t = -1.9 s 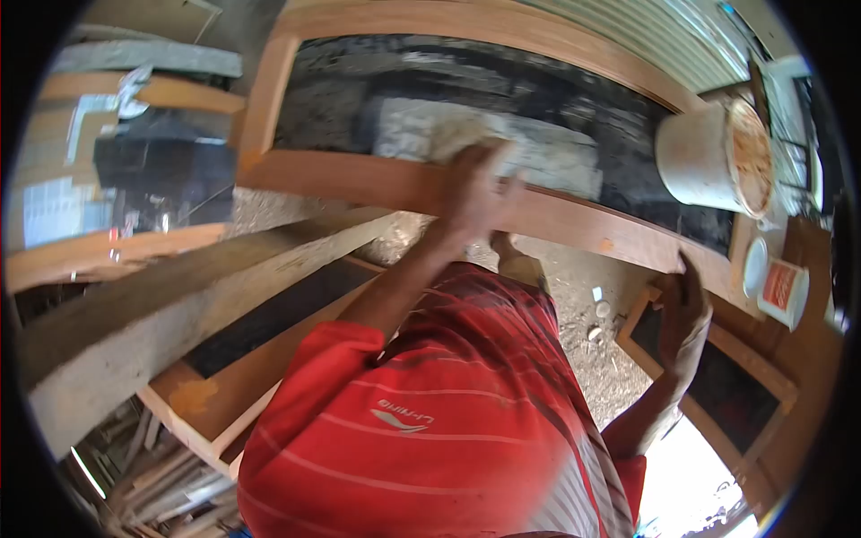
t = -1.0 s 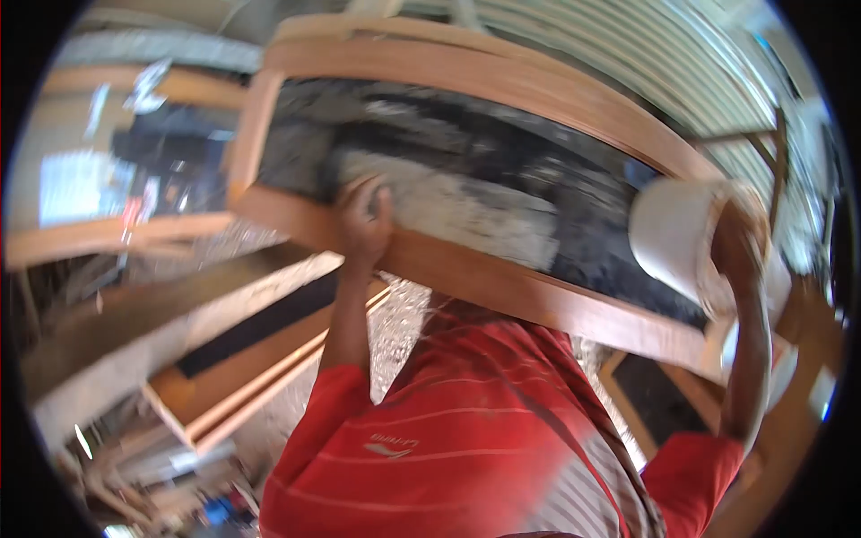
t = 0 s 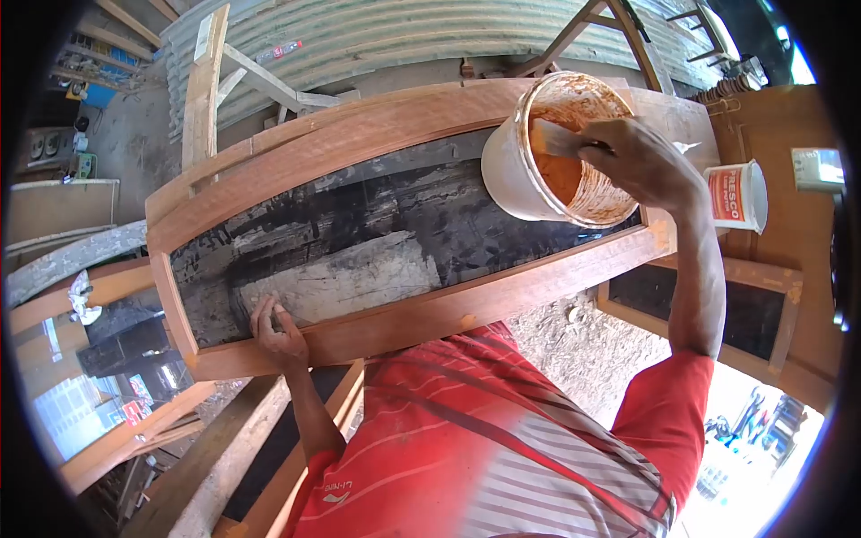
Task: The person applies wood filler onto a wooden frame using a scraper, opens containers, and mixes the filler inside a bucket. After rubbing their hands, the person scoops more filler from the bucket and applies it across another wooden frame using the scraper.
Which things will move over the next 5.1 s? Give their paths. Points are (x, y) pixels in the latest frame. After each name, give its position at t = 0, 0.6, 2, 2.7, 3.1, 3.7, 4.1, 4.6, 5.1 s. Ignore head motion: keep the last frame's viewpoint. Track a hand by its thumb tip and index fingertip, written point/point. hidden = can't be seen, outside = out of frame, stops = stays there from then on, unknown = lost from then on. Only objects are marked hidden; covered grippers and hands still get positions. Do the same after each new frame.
metal scraper with dark handle: (565, 141) (595, 123) (149, 258) (144, 271) (151, 261) (149, 264) (153, 265) (154, 262) (156, 281)
left hand: (277, 309)/(273, 300) (235, 305)/(226, 297) (148, 290)/(150, 290) (147, 289)/(150, 289) (148, 289)/(151, 288) (147, 289)/(152, 289) (148, 288)/(152, 288) (148, 287)/(152, 287) (142, 292)/(149, 290)
right hand: (589, 148)/(595, 148) (611, 136)/(622, 150) (156, 253)/(150, 251) (145, 272)/(147, 266) (155, 266)/(152, 257) (157, 266)/(148, 260) (157, 266)/(153, 259) (162, 264)/(153, 259) (164, 283)/(156, 275)

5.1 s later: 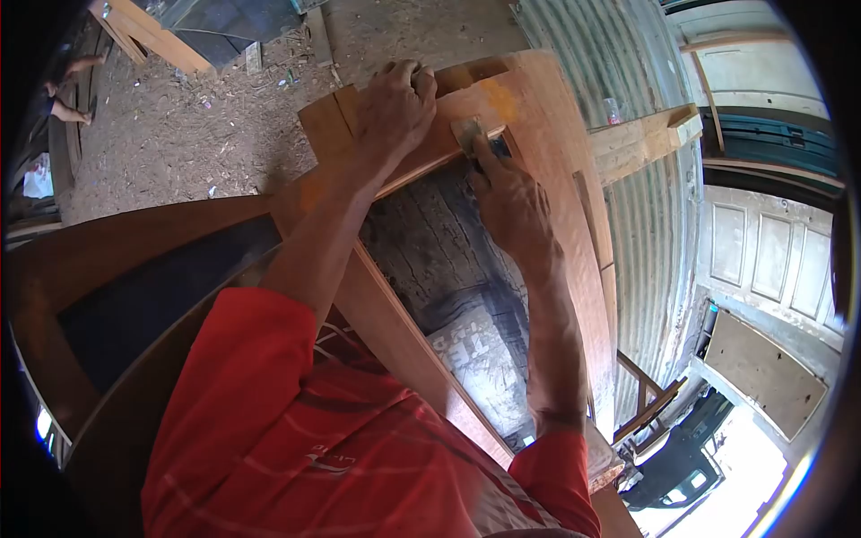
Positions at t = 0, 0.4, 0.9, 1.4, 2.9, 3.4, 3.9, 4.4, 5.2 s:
white bucket of orange wood filler: (603, 460) (603, 460) (603, 460) (603, 460) (603, 460) (603, 460) (603, 460) (603, 460) (591, 476)
metal scraper with dark handle: (471, 139) (471, 138) (508, 176) (503, 296) (587, 336) (601, 388) (552, 434) (517, 466) (553, 499)
left hand: (426, 69)/(416, 69) (428, 69)/(416, 72) (413, 63)/(411, 67) (430, 68)/(407, 61) (448, 63)/(404, 66) (434, 58)/(391, 51) (454, 60)/(406, 56) (512, 149)/(484, 105) (609, 470)/(622, 455)
right hand: (480, 175)/(481, 138) (479, 174)/(479, 137) (510, 211)/(512, 174) (498, 326)/(509, 296) (580, 354)/(582, 341) (587, 403)/(598, 394) (535, 449)/(548, 441) (498, 478)/(509, 472) (543, 504)/(541, 498)

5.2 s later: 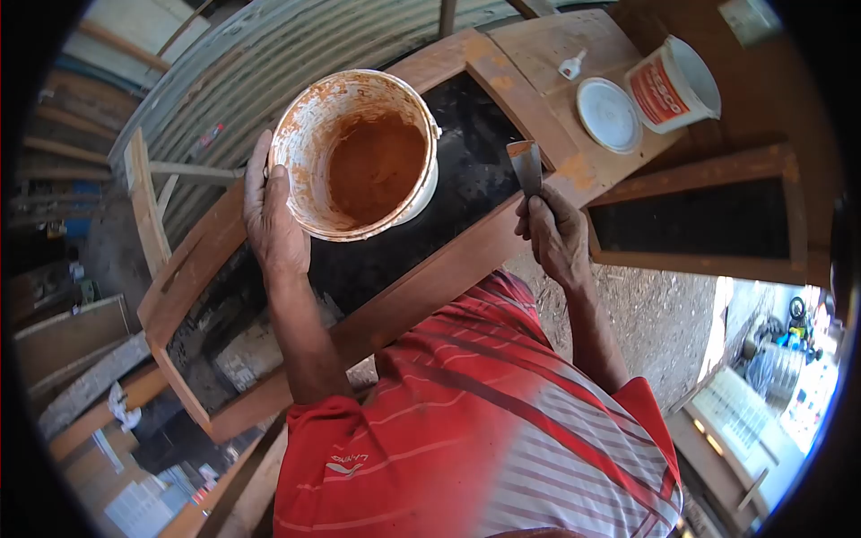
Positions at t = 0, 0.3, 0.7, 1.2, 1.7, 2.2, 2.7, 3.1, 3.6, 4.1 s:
white bucket of orange wood filler: (357, 156) (291, 238) (231, 329) (231, 330) (231, 330) (235, 331) (232, 329) (229, 326) (224, 325) (247, 326)
metal scraper with dark handle: (527, 171) (445, 133) (338, 142) (331, 160) (369, 119) (389, 97) (483, 64) (601, 101) (640, 177) (656, 189)
left hand: (281, 166)/(271, 135) (220, 274)/(204, 252) (182, 366)/(174, 354) (174, 364)/(171, 348) (176, 367)/(173, 351) (183, 375)/(188, 358) (178, 374)/(186, 360) (176, 364)/(184, 346) (185, 368)/(186, 348) (214, 384)/(190, 366)
right hand: (534, 201)/(521, 204) (466, 156)/(452, 140) (359, 155)/(341, 138) (354, 172)/(335, 154) (386, 136)/(374, 119) (406, 113)/(397, 90) (486, 89)/(485, 63) (593, 123)/(600, 105) (628, 202)/(636, 177) (650, 203)/(649, 190)

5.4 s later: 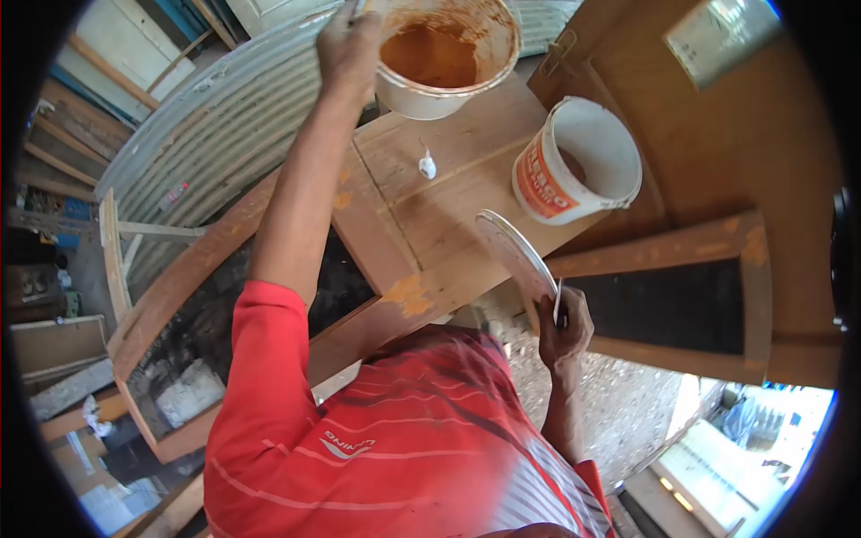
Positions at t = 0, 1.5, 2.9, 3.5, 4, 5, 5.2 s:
white bucket of orange wood filler: (437, 54) (470, 65) (218, 316) (194, 348) (191, 335) (208, 334) (207, 332)
metal scraper with dark handle: (558, 301) (637, 46) (354, 244) (273, 243) (251, 318) (275, 341) (268, 323)
round white lid: (518, 258) (574, 90) (403, 293) stops
left hand: (373, 13)/(368, 0) (452, 35)/(414, 40) (175, 313)/(169, 286) (158, 356)/(156, 343) (196, 351)/(173, 339) (227, 367)/(204, 349) (222, 366)/(200, 345)
right hand: (544, 300)/(555, 288) (618, 56)/(611, 58) (385, 275)/(366, 244) (305, 289)/(291, 255) (285, 324)/(256, 313) (306, 356)/(291, 336) (296, 340)/(279, 322)

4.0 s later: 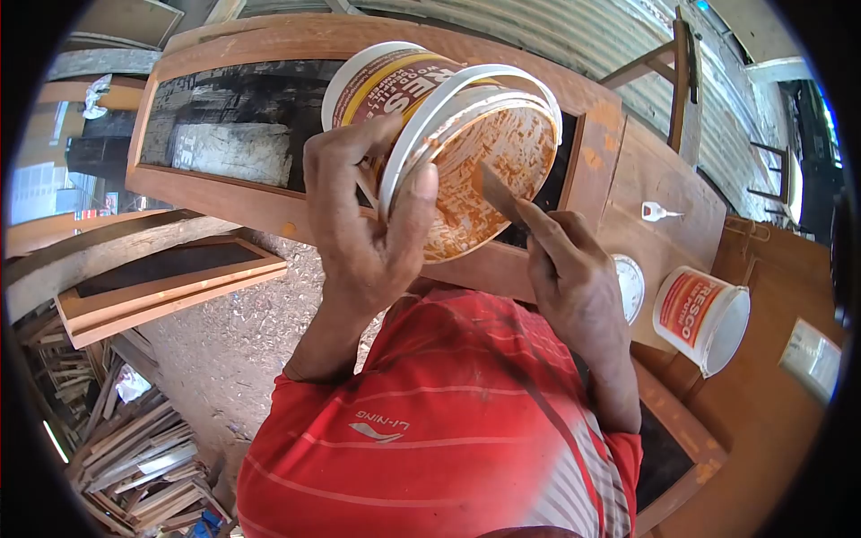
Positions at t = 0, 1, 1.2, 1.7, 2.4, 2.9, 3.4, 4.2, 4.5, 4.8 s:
white bucket of orange wood filler: (441, 145) (464, 170) (465, 167) (466, 171) (446, 183) (461, 173) (459, 181) (461, 169) (463, 171) (469, 177)
metal scraper with dark handle: (502, 196) (459, 221) (481, 203) (467, 171) (467, 169) (483, 151) (449, 188) (566, 154) (564, 168) (503, 216)
left hand: (420, 169)/(393, 115) (450, 235)/(432, 178) (445, 229)/(427, 166) (430, 231)/(412, 168) (431, 233)/(422, 179) (439, 226)/(423, 160) (426, 214)/(412, 154) (419, 136)/(415, 101) (446, 135)/(440, 100) (447, 125)/(441, 90)
right hand: (540, 248)/(524, 204) (480, 268)/(484, 236) (495, 249)/(496, 215) (466, 227)/(475, 219) (471, 190)/(477, 166) (474, 201)/(480, 176) (468, 218)/(479, 196) (599, 212)/(600, 190) (595, 226)/(600, 223) (531, 256)/(532, 229)

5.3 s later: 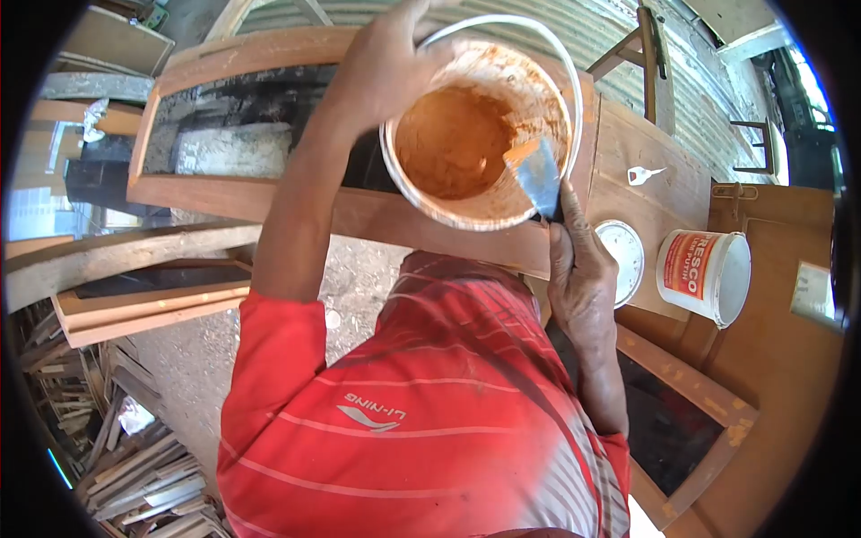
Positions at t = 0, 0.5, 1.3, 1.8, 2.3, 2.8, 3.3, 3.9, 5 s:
white bucket of orange wood filler: (476, 132) (473, 109) (505, 148) (505, 153) (536, 194) (571, 204) (551, 218) (582, 226) (599, 218)
metal scraper with dark handle: (537, 179) (537, 160) (641, 192) (583, 197) (608, 200) (622, 211) (607, 226) (557, 265) (599, 226)
left hand: (462, 42)/(458, 9) (432, 130)/(383, 78) (437, 123)/(479, 70) (438, 119)/(478, 70) (568, 149)/(611, 132) (624, 175)/(652, 173) (632, 178)/(635, 179) (625, 198)/(638, 191) (638, 168)/(648, 143)
right hand: (551, 229)/(567, 182) (566, 218)/(585, 169) (628, 263)/(624, 242) (597, 252)/(604, 232) (635, 251)/(630, 213) (636, 259)/(636, 233) (628, 279)/(626, 251) (575, 307)/(570, 274) (612, 274)/(616, 273)

